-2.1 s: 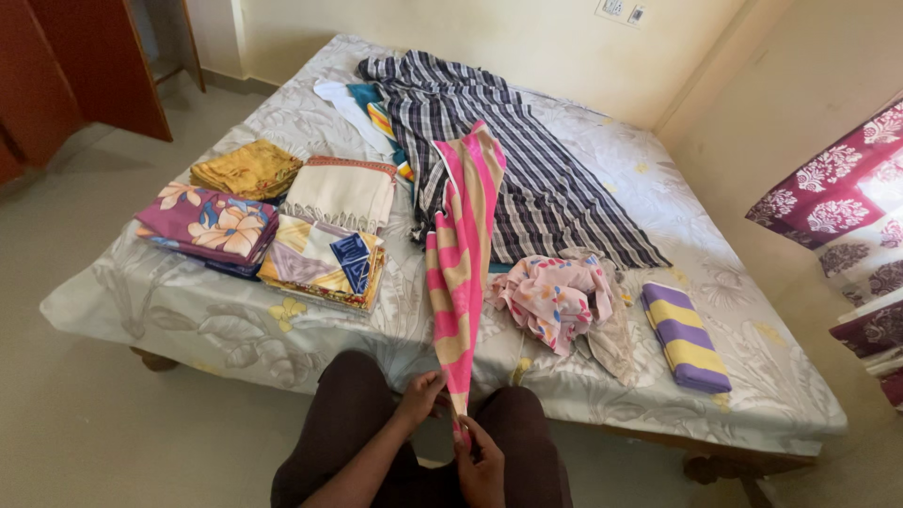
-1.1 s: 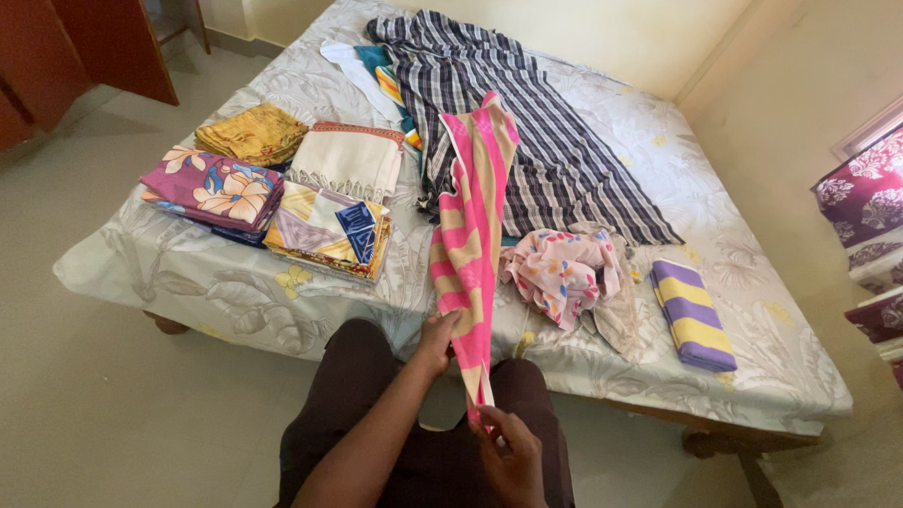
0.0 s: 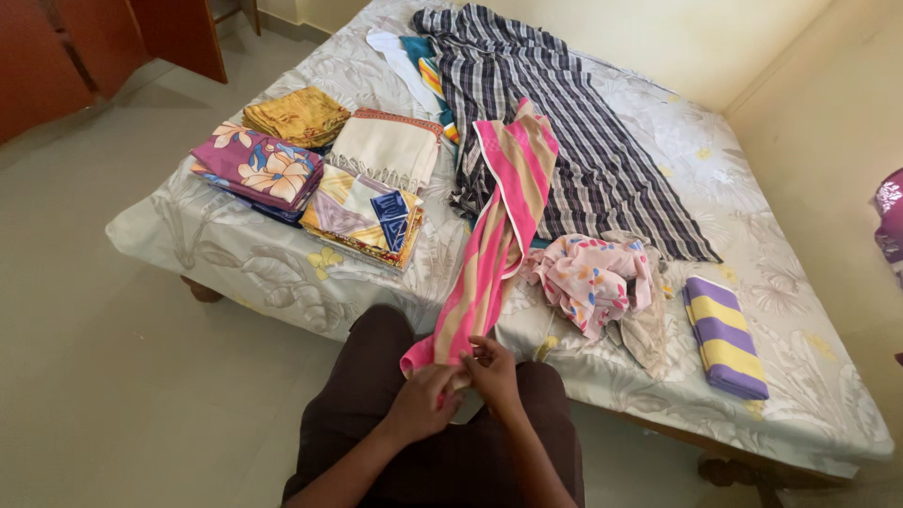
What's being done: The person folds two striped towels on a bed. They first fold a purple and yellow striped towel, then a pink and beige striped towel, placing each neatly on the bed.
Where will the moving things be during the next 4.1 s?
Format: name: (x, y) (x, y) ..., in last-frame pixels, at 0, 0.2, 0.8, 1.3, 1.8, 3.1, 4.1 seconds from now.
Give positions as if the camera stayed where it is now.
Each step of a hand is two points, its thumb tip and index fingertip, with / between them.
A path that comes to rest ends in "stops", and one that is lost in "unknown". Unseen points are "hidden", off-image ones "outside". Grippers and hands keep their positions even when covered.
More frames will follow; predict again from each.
pink and beige striped towel: (495, 240) (493, 244) (511, 265) (497, 256) (503, 248) (606, 324) (519, 288)
left hand: (455, 395)/(459, 369) (439, 340)/(435, 338) (479, 295)/(476, 292) (484, 246)/(493, 228) (474, 304)/(489, 268) (496, 302)/(483, 292) (492, 326)/(481, 326)
right hand: (462, 353)/(467, 336) (475, 352)/(477, 336) (581, 342)/(580, 333) (491, 349)/(494, 319) (478, 304)/(489, 276) outside (496, 332)/(493, 320)

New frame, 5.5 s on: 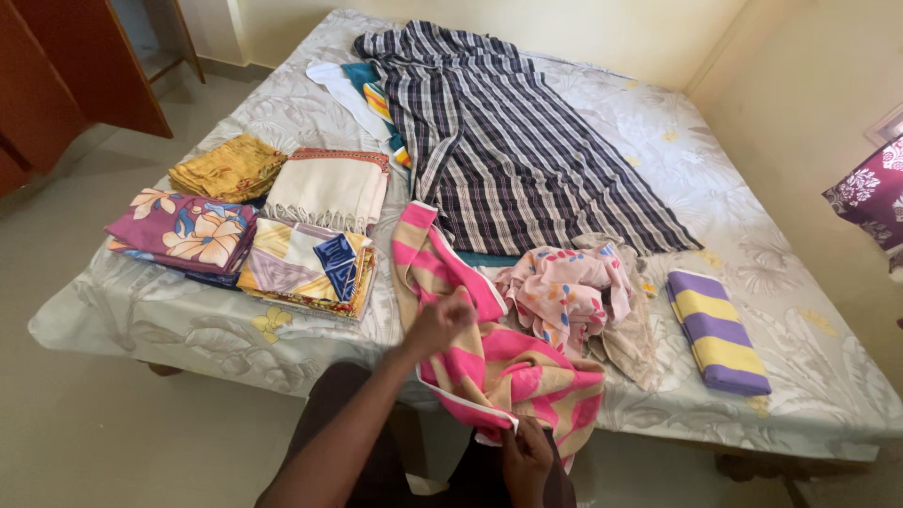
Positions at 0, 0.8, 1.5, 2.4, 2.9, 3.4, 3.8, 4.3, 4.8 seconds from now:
pink and beige striped towel: (487, 350) (460, 348) (485, 377) (375, 403) (349, 431) (381, 425) (385, 406) (366, 406) (393, 386)
left hand: (474, 317)/(472, 316) (420, 382)/(420, 365) (378, 351)/(377, 337) (132, 450)/(141, 421) (180, 381)/(192, 372) (322, 409)/(299, 384) (444, 470)/(432, 463) (441, 403)/(439, 382) (340, 456)/(344, 448)
right hand: (503, 423)/(507, 414) (563, 451)/(566, 430) (667, 482)/(672, 461) (585, 468)/(589, 442) (476, 457)/(472, 440) (422, 397)/(421, 386) (508, 355)/(509, 342) (441, 420)/(439, 399) (534, 370)/(537, 358)

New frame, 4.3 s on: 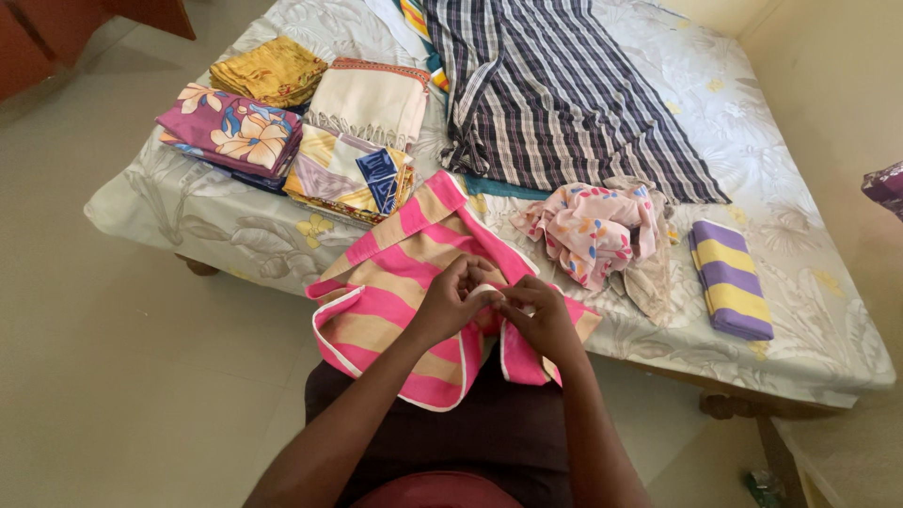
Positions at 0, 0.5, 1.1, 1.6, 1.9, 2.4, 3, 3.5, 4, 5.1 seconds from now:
pink and beige striped towel: (430, 289) (450, 278) (445, 263) (445, 272) (437, 274) (451, 283) (445, 282) (443, 292) (451, 278) (482, 282)
left hand: (497, 292)/(494, 277) (398, 334)/(400, 329) (464, 288)/(464, 277) (429, 324)/(429, 302) (317, 337)/(323, 319) (409, 294)/(418, 282) (422, 294)/(422, 259) (427, 287)/(430, 271) (424, 268)/(425, 254) (437, 172)/(439, 160)
right hand: (495, 306)/(495, 289) (580, 273)/(583, 264) (479, 305)/(479, 286) (474, 303)/(475, 295) (483, 308)/(484, 296) (429, 342)/(425, 323) (436, 288)/(431, 279) (435, 276)/(433, 272) (430, 294)/(444, 293) (428, 287)/(429, 271)

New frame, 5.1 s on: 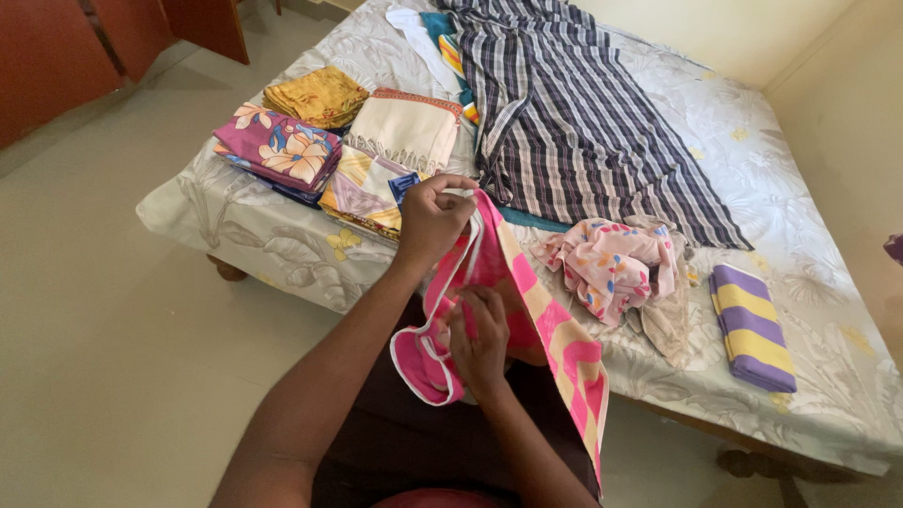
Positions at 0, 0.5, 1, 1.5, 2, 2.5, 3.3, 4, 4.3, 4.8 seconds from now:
pink and beige striped towel: (508, 303) (521, 308) (530, 275) (473, 241) (491, 270) (576, 247) (585, 220) (545, 237) (626, 80) (583, 178)
left hand: (474, 199)/(476, 188) (482, 184)/(484, 170) (488, 126)/(487, 108) (414, 19)/(414, 7) (352, 84)/(353, 84) (420, 112)/(412, 105) outside (437, 1)/outside outside (416, 17)/(417, 19)
right hand: (456, 304)/(459, 289) (469, 272)/(469, 264) (449, 290)/(464, 296) (475, 378)/(493, 385) (675, 347)/(673, 336) (876, 263)/(874, 259) outside (805, 191)/(802, 174) outside (889, 252)/(890, 242)

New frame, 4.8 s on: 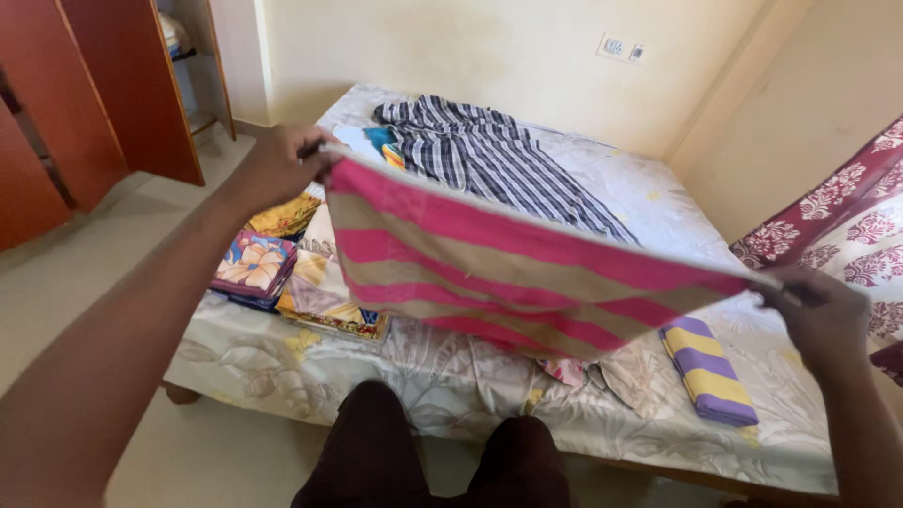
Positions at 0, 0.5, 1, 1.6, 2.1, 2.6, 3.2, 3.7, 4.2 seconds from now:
pink and beige striped towel: (501, 268) (436, 451) (445, 447) (453, 442) (458, 436) (458, 431) (456, 433) (454, 432) (453, 424)
left hand: (334, 159)/(336, 160) outside (337, 365)/(323, 363) (369, 368)/(369, 338) (402, 338)/(394, 322) (407, 367)/(423, 335) (412, 332)/(409, 334) (421, 331)/(422, 324) (423, 319)/(425, 311)
right hand: (765, 295)/(764, 286) outside (570, 447)/(582, 441) (557, 427)/(565, 430) (454, 391)/(461, 385) (424, 337)/(434, 330) (433, 342)/(435, 330) (425, 338)/(427, 332) (435, 335)/(441, 320)

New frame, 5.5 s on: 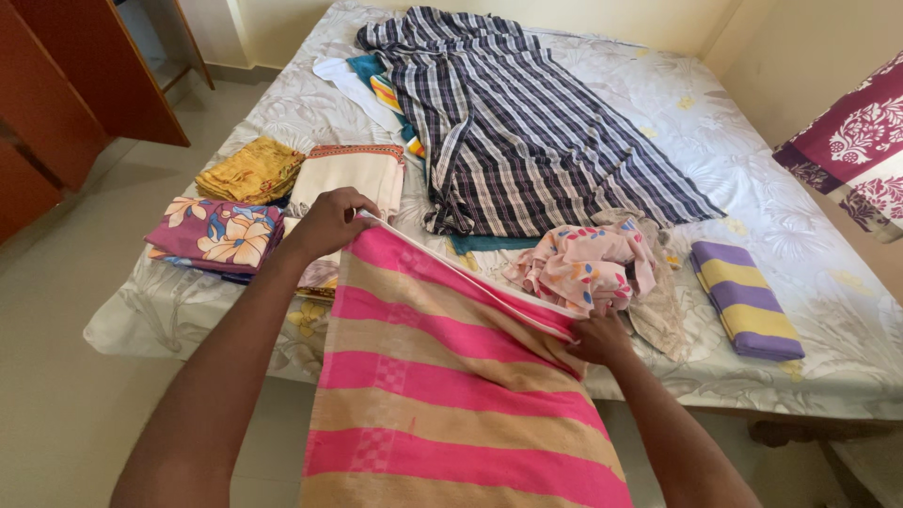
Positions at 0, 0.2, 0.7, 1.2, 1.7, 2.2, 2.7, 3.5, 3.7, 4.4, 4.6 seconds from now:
pink and beige striped towel: (454, 388) (465, 381) (477, 364) (486, 358) (488, 330) (480, 309) (475, 348) (479, 377) (477, 382) (475, 396) (472, 398)
left hand: (376, 225)/(375, 216) (365, 221)/(362, 213) (355, 199)/(353, 196) (364, 193)/(362, 195) (366, 165)/(365, 164) (363, 186)/(362, 183) (340, 301)/(342, 290) (320, 409)/(321, 401) (315, 418)/(317, 410) (340, 447)/(342, 421) (405, 450)/(408, 434)
right hand: (571, 345)/(578, 334) (605, 314)/(608, 305) (662, 269)/(663, 259) (666, 251)/(672, 250) (650, 209)/(656, 207) (641, 213)/(646, 210) (631, 332)/(628, 322) (641, 460)/(640, 449) (644, 472)/(643, 461) (615, 492)/(612, 468) (524, 480)/(525, 462)

